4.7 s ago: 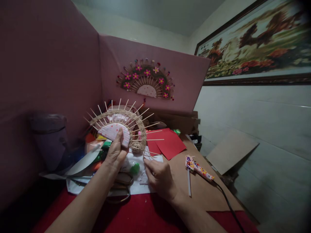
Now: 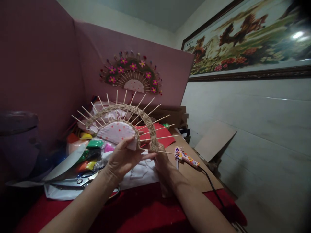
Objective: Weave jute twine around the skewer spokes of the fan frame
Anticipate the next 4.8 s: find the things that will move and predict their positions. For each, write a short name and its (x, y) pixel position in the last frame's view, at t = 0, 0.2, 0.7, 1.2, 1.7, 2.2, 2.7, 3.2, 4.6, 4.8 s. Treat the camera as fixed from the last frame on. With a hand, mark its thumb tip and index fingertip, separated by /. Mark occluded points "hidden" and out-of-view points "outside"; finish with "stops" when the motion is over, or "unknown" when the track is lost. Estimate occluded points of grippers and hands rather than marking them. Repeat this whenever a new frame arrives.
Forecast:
woven skewer fan frame with pink dotted base: (121, 125) (121, 125) (116, 123) (120, 124) (120, 122) (120, 122) (126, 124) (133, 127) (133, 137) (134, 137)
jute twine strand: (155, 151) (153, 151) (151, 151) (151, 150) (151, 142) (156, 135) (158, 139) (159, 139) (150, 144) (149, 145)
left hand: (135, 137)/(142, 133) (137, 139)/(143, 134) (134, 142)/(141, 136) (134, 140)/(142, 132) (129, 138)/(137, 133) (123, 138)/(132, 133) (123, 141)/(135, 137) (131, 141)/(143, 146) (129, 141)/(124, 139) (138, 141)/(137, 140)
right hand: (149, 146)/(147, 147) (149, 148)/(148, 149) (147, 147)/(147, 149) (147, 147)/(148, 149) (152, 138)/(151, 140) (165, 134)/(163, 135) (167, 134)/(165, 135) (160, 135)/(157, 137) (152, 142)/(154, 143) (151, 143)/(151, 144)

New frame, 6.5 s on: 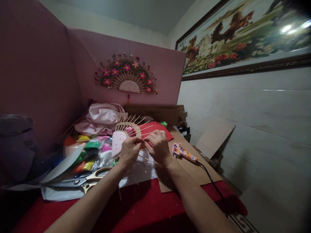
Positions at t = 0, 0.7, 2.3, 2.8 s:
right hand: (144, 142)/(145, 142) (148, 139)/(148, 140) (143, 145)/(142, 147) (145, 142)/(144, 143)

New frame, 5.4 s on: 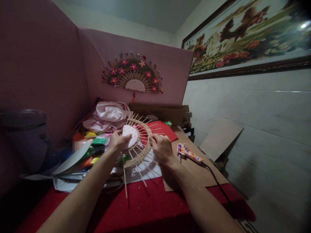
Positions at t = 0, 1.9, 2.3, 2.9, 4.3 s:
woven skewer fan frame with pink dotted base: (136, 138) hidden (129, 133) (132, 134) (133, 137)
jute twine strand: (150, 138) (156, 134) (156, 133) (156, 133) (164, 135)
right hand: (151, 137)/(151, 140) (157, 131)/(158, 137) (162, 130)/(162, 132) (157, 131)/(158, 134) (172, 124)/(173, 127)

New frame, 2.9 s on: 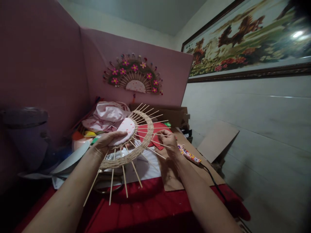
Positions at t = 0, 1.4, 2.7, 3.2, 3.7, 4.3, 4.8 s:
woven skewer fan frame with pink dotted base: (132, 134) (134, 137) (143, 136) (145, 128) (137, 114) (153, 126) (145, 133)
jute twine strand: (156, 134) (164, 136) hidden hidden hidden hidden hidden
left hand: (127, 135)/(132, 132) (128, 136)/(134, 135) (136, 134)/(142, 134) (134, 128)/(141, 127) (137, 122)/(141, 120) (150, 142)/(150, 140) (127, 127)/(130, 121)
right hand: (157, 132)/(158, 135) (172, 125)/(173, 128) unknown

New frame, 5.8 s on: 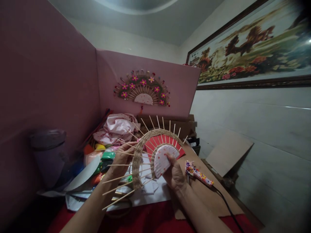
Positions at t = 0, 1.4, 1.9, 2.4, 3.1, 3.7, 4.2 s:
woven skewer fan frame with pink dotted base: (159, 150) (172, 142) (174, 142) (174, 142) (177, 141) (178, 141) (181, 142)
jute twine strand: (133, 146) (144, 149) (142, 145) (144, 150) (144, 151) (149, 152) (148, 143)
left hand: (138, 147)/(139, 143) (142, 151)/(144, 151) (134, 145)/(138, 149) (126, 141)/(143, 151) (139, 150)/(139, 152) (144, 154)/(145, 153) (138, 150)/(139, 148)
right hand: (166, 154)/(165, 152) (177, 148)/(178, 145) (180, 148)/(180, 145) (179, 148)/(178, 145) (181, 147)/(182, 143) (182, 147)/(183, 144) (186, 147)/(185, 144)

